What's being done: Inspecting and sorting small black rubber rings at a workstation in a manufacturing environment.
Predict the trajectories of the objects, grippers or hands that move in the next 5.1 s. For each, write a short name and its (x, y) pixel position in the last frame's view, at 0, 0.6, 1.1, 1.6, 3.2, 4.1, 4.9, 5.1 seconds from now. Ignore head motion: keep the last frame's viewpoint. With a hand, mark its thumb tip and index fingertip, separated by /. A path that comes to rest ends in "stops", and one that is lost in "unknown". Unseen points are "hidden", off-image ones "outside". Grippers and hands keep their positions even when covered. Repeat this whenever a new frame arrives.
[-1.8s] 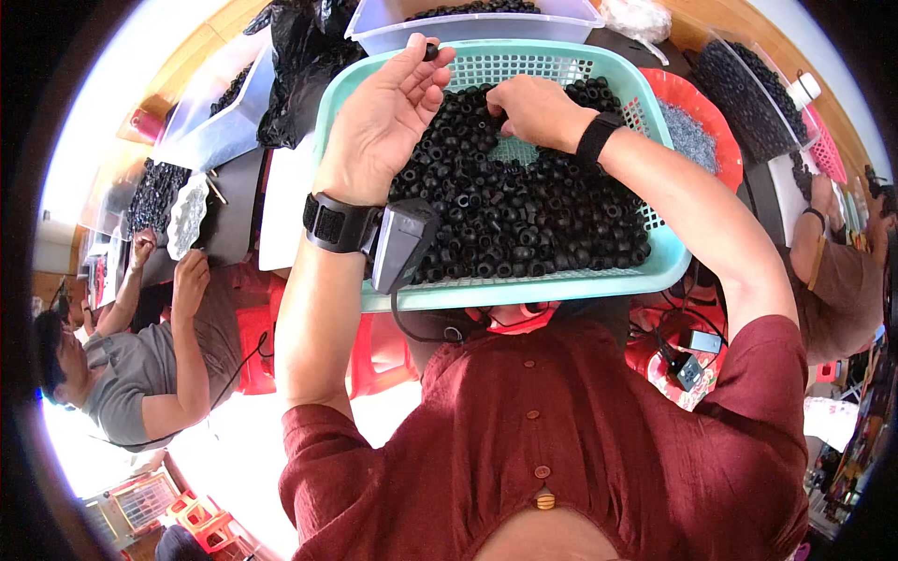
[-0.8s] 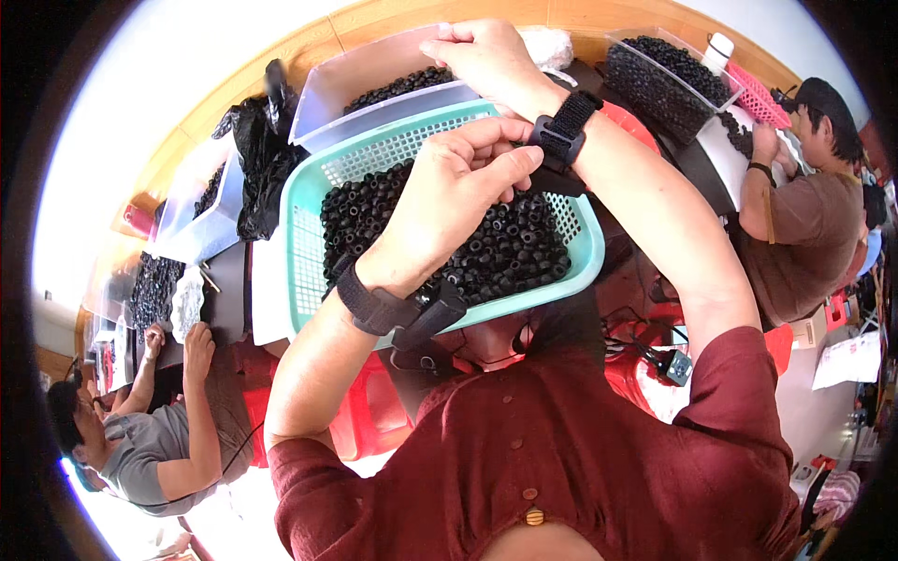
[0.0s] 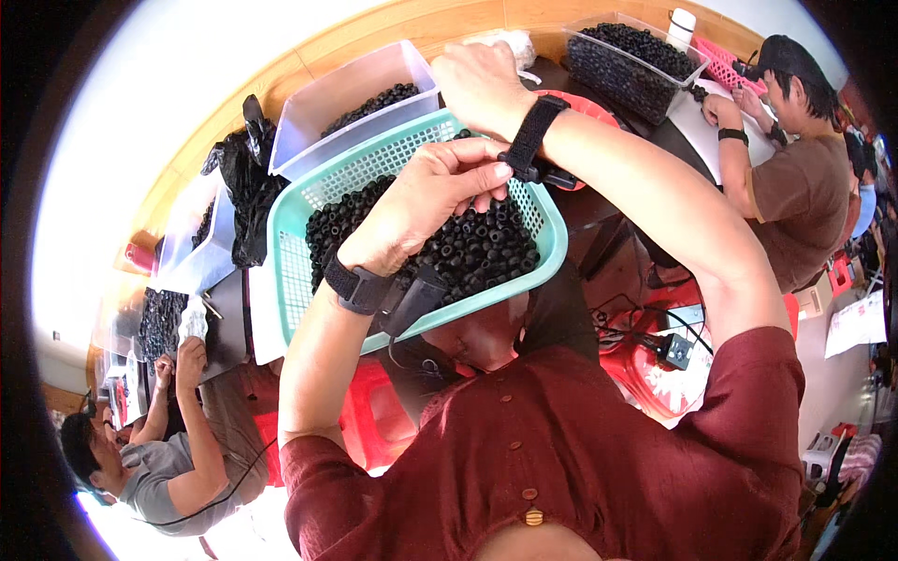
black rubber ring: hidden hidden hidden hidden (337, 150) (360, 176) (345, 169) (348, 169)
left hand: (509, 172)/(519, 170) (449, 124)/(456, 109) (466, 125)/(472, 108) (483, 93)/(479, 87) (319, 145)/(338, 133) (349, 178)/(358, 163) (331, 166)/(348, 160) (332, 168)/(350, 161)
right hand: (443, 78)/(445, 66) (430, 59)/(439, 53) (411, 124)/(423, 117) (371, 149)/(382, 142) (417, 170)/(413, 166) (368, 148)/(363, 144) (420, 186)/(419, 184) (421, 199)/(421, 198)

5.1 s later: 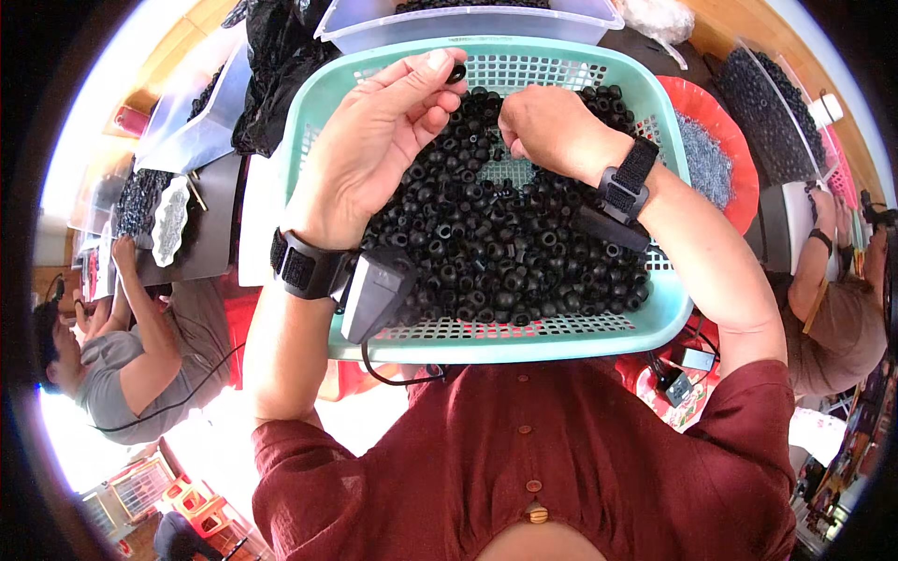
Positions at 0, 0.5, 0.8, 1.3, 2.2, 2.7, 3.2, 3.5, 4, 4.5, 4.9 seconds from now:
black rubber ring: (456, 73) (453, 71) (453, 71) (456, 66) (463, 76) (471, 77) (465, 69) (465, 61) (445, 47) (443, 45) (443, 55)
left hand: (431, 62)/(461, 60) (427, 64)/(460, 57) (435, 71)/(457, 55) (435, 63)/(462, 56) (442, 74)/(466, 61) (445, 79)/(462, 65) (444, 70)/(463, 60) (441, 65)/(461, 52) (415, 52)/(446, 34) (413, 52)/(440, 32) (422, 58)/(445, 38)
right hand: (518, 140)/(519, 138) (535, 127)/(534, 123) (510, 172)/(508, 167) (508, 177)/(507, 173) (505, 44)/(489, 20) (497, 54)/(485, 18) (491, 62)/(478, 25) (495, 63)/(491, 53) (505, 140)/(521, 135) (521, 131)/(535, 127) (500, 112)/(513, 106)

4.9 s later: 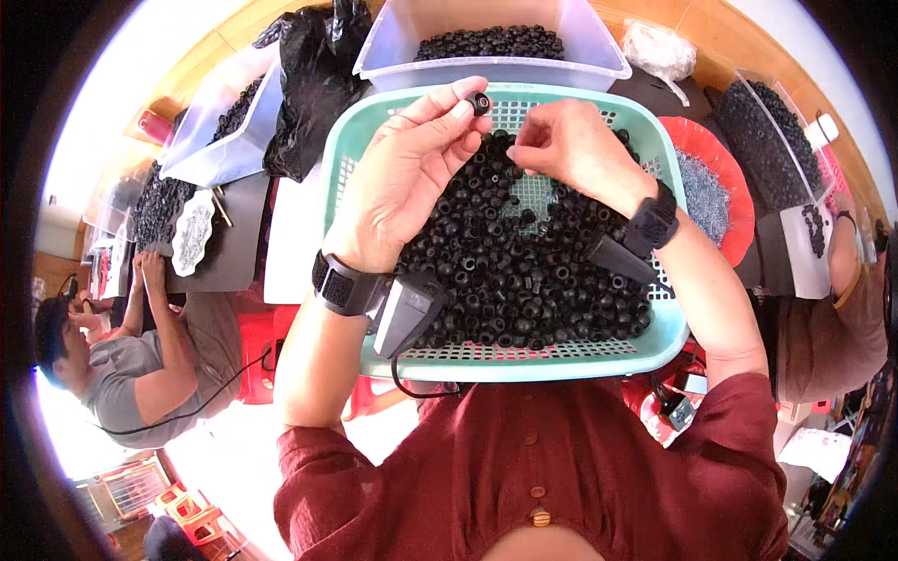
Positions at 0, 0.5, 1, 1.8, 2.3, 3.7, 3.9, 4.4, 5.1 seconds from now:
black rubber ring: (478, 104) (494, 114) (501, 122) (500, 117) (508, 117) stops
left hand: (461, 106)/(480, 86) (480, 117)/(494, 101) (495, 130)/(499, 110) (479, 117)/(487, 106) (487, 116)/(495, 109) (487, 114)/(506, 109) (491, 112)/(510, 106) (490, 103)/(513, 99) (491, 108)/(518, 118)
right hand: (522, 154)/(533, 149) (526, 113)/(516, 86) (523, 114)/(518, 67) (514, 135)/(503, 82) (512, 134)/(500, 81) (515, 139)/(514, 85) stops

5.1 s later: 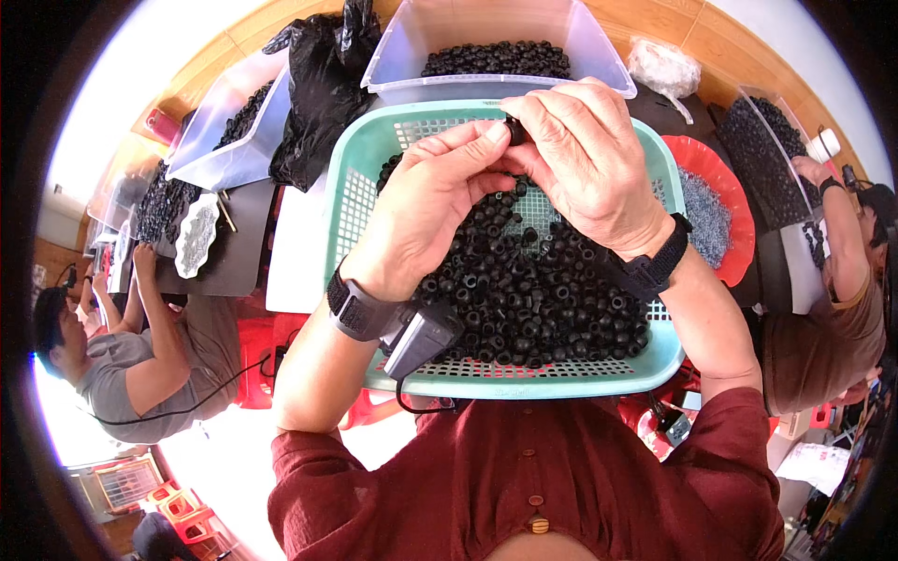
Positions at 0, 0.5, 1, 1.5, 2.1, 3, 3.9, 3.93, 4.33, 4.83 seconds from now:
black rubber ring: (515, 132) (520, 120) (521, 122) (520, 125) (514, 124) (514, 130) (496, 110) (496, 109) (487, 100) (517, 123)
left hand: (495, 128)/(521, 139) (498, 120)/(526, 122) (497, 118)/(525, 122) (495, 117)/(521, 121) (505, 126)/(518, 129) (510, 135)/(519, 126) (514, 130)/(526, 123) (514, 130)/(527, 122) (485, 116)/(485, 98) (516, 132)/(516, 112)
right hand: (518, 155)/(521, 104) (521, 143)/(527, 96) (517, 141)/(524, 91) (515, 147)/(518, 91) (516, 146)/(513, 95) (517, 150)/(510, 106) (519, 144)/(516, 107) (519, 144)/(516, 105) (529, 66)/(505, 119) (520, 86)/(552, 161)

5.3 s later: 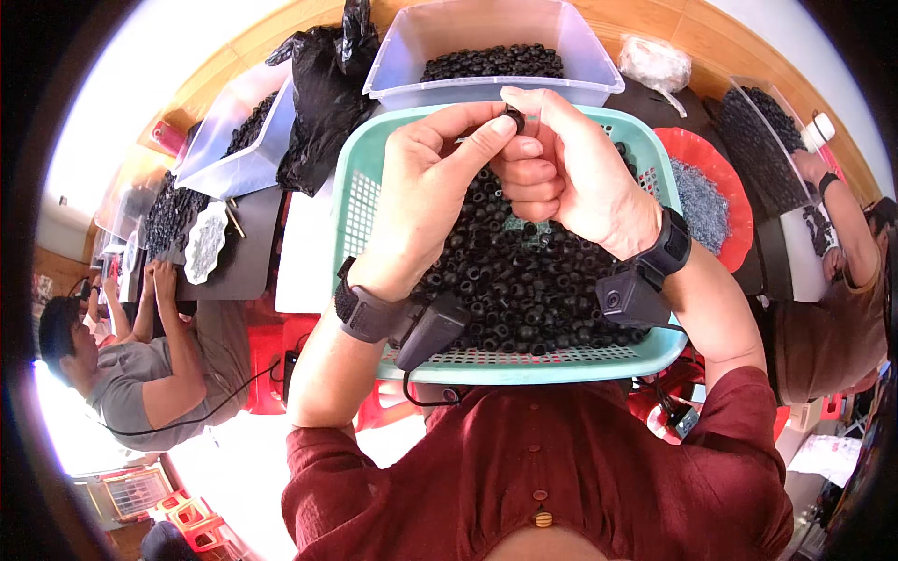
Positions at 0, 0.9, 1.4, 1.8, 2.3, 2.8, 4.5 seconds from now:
black rubber ring: (514, 121) (511, 131) (516, 129) (514, 136) (516, 138) (512, 139) (491, 119)
left hand: (508, 127)/(516, 116) (506, 135)/(507, 122) (506, 132)/(509, 123) (507, 140)/(506, 131) (507, 142)/(509, 132) (505, 141)/(506, 133) (483, 129)/(489, 116)
right hand: (517, 88)/(546, 148) (511, 104)/(544, 152) (516, 105)/(548, 155) (513, 116)/(549, 158) (520, 117)/(559, 160) (510, 112)/(546, 161) (516, 115)/(502, 95)

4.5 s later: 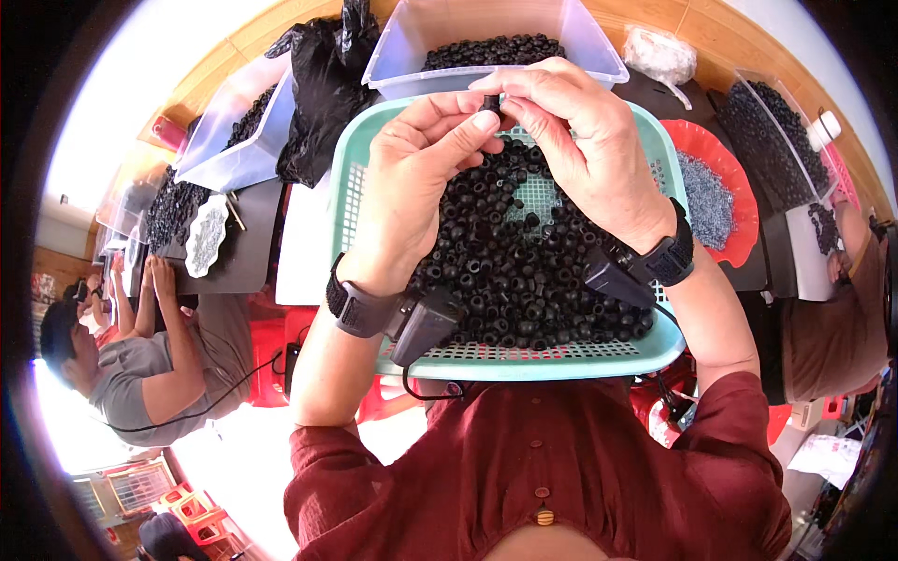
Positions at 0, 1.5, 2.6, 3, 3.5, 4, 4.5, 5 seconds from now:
black rubber ring: (491, 108) (497, 124) (493, 117) (469, 98) (457, 85) (461, 88) (491, 125) (497, 127)
small metal spring: hidden hidden hidden hidden hidden hidden (526, 143) (511, 127)
left hand: (482, 118)/(489, 105) (473, 112)/(503, 117) (473, 111)/(498, 118) (450, 92)/(481, 100) (428, 83)/(472, 80) (431, 84)/(466, 84) (474, 119)/(499, 121) (476, 120)/(498, 127)
right hand: (516, 103)/(501, 83) (509, 112)/(500, 107) (496, 140)/(524, 122) (529, 111)/(534, 109) (537, 194)/(527, 185) (541, 195)/(541, 189) (536, 141)/(540, 139) (523, 129)/(518, 122)

